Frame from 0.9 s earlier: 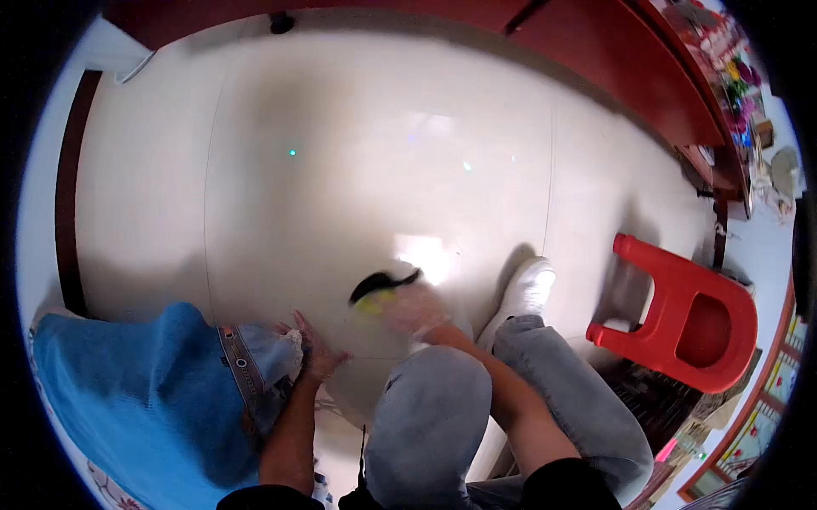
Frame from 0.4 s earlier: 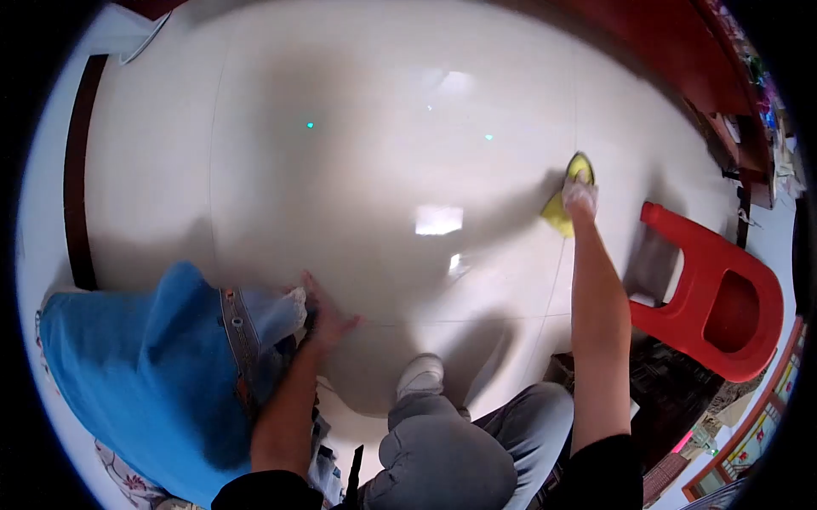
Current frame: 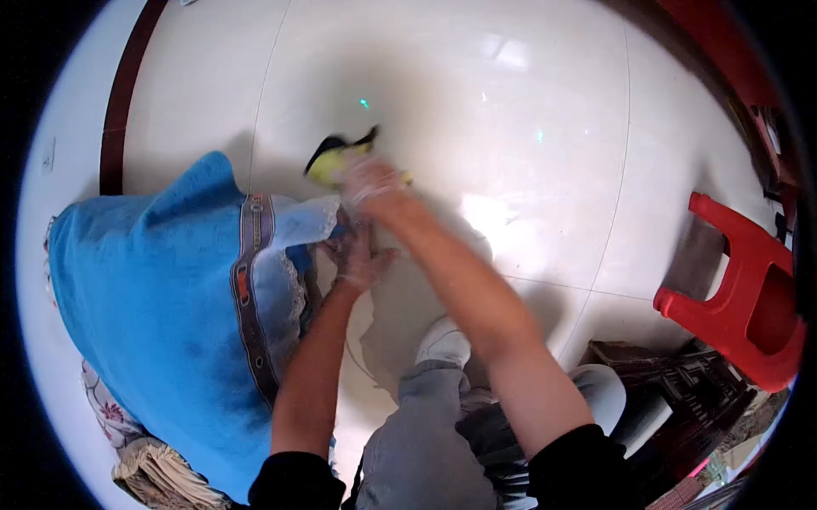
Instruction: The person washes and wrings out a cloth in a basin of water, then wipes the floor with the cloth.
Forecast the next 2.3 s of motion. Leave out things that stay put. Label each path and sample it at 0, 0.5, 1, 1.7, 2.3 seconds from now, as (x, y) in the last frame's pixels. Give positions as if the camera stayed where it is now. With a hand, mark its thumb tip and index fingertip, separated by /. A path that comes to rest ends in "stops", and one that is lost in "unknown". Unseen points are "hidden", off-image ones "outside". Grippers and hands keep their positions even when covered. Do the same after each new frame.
yellow and black cloth: (342, 159) (586, 221) (360, 204) (633, 298) outside
left hand: (393, 254)/(361, 212) (319, 246)/(300, 226) (310, 254)/(262, 229) (462, 279)/(451, 234) outside
right hand: (359, 184)/(355, 170) (573, 221)/(591, 218) (370, 240)/(373, 224) (623, 288)/(635, 291) outside/(581, 474)

